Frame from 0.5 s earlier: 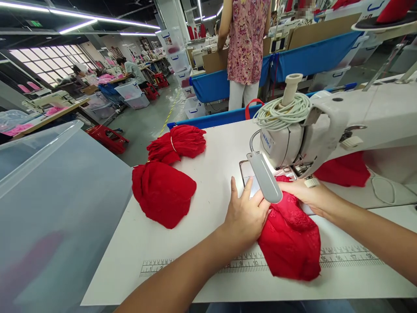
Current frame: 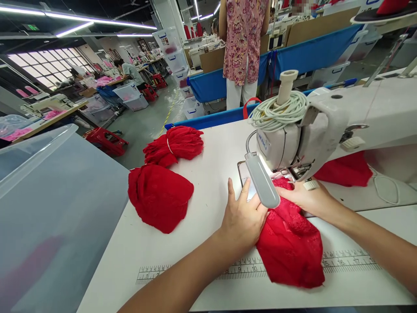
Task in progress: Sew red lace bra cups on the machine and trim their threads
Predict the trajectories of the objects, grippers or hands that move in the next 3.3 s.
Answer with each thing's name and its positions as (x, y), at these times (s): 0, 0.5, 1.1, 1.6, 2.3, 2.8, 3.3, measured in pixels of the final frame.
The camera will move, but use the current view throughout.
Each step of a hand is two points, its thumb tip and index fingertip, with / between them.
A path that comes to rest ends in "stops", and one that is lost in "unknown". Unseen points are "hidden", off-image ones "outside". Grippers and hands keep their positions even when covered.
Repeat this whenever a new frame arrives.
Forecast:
left hand: (265, 206)/(269, 199) (265, 205)/(268, 201) (265, 205)/(272, 195) (278, 221)/(272, 198) (281, 221)/(273, 194) (278, 221)/(271, 190) (277, 221)/(271, 190)

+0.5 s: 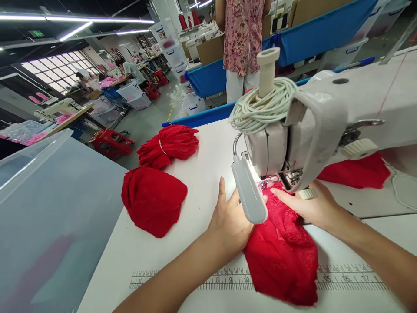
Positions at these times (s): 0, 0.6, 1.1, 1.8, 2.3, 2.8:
left hand: (259, 211)/(264, 207) (259, 212)/(267, 200) (273, 230)/(268, 203) (276, 230)/(268, 199) (273, 229)/(266, 194) (272, 229)/(267, 194)

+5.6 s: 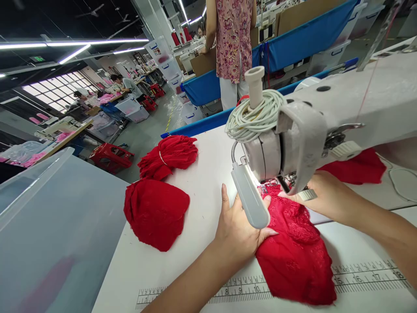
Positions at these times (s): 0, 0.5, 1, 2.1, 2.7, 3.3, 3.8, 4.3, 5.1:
red lace bra cup: (295, 250) (301, 255) (319, 282) (337, 295) outside (293, 270) (318, 308) (317, 294) outside
left hand: (274, 232)/(269, 197) (281, 240)/(272, 203) (279, 230)/(274, 213) (296, 245)/(276, 227) (291, 237)/(279, 232) (285, 233)/(277, 221) (290, 235)/(277, 239) (283, 227)/(286, 222) (294, 242)/(303, 233)

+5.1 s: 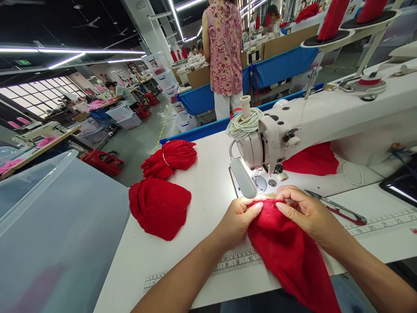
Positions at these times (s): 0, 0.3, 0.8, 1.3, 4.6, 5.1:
red lace bra cup: hidden hidden hidden hidden (150, 218) (143, 215)
left hand: (272, 203)/(280, 203) (273, 205)/(277, 204) (264, 195)/(264, 208) (267, 200)/(276, 209) (122, 194)/(122, 202) (115, 175)/(110, 184)
right hand: (275, 203)/(276, 206) (279, 198)/(278, 205) (277, 199)/(277, 206) (308, 200)/(303, 195) unknown

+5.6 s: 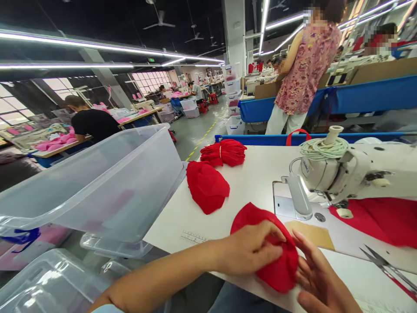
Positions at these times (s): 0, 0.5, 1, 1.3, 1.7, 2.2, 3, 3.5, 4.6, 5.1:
red lace bra cup: (266, 243) (287, 263) (299, 269) (297, 273) (296, 255) (305, 256) (282, 252) (264, 246) (323, 283) (321, 280)
left hand: (280, 249)/(282, 245) (258, 235)/(279, 222) (280, 240)/(289, 233) (278, 221)/(273, 233) (261, 204)/(268, 211) (269, 210)/(276, 211) (291, 226)/(274, 229) (275, 228)/(265, 228) (317, 240)/(315, 239) (312, 228)/(310, 234)
right hand: (296, 274)/(295, 234) (313, 257)/(301, 229) (305, 238)/(291, 242) (317, 239)/(303, 244) (330, 245)/(318, 221) (336, 239)/(327, 224) (311, 243)/(301, 223) (293, 292)/(278, 272) (323, 239)/(311, 228) (319, 232)/(305, 223)

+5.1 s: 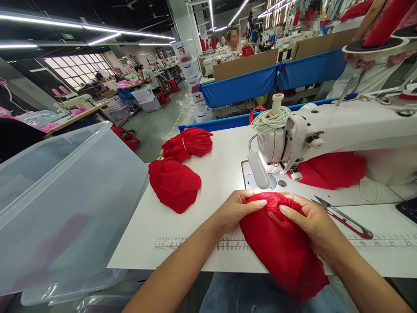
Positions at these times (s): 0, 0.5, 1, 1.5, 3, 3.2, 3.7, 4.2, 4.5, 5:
red lace bra cup: (283, 243) (274, 242) (257, 246) (276, 239) (285, 243) (285, 244) (284, 245) (282, 243) (283, 244) (268, 231)
left hand: (271, 201)/(273, 205) (264, 191)/(259, 205) (249, 179)/(239, 196) (263, 199)/(258, 203) (272, 200)/(274, 209) (272, 201)/(274, 213) (273, 202)/(275, 212) (269, 199)/(274, 204) (273, 200)/(277, 209) (254, 186)/(265, 192)
right hand: (278, 202)/(268, 195) (265, 200)/(261, 205) (257, 224)/(257, 236) (276, 225)/(272, 228) (269, 199)/(267, 193) (267, 196)/(264, 202) (263, 198)/(259, 197) (268, 192)/(264, 193) (266, 199)/(262, 195) (278, 203)/(264, 196)

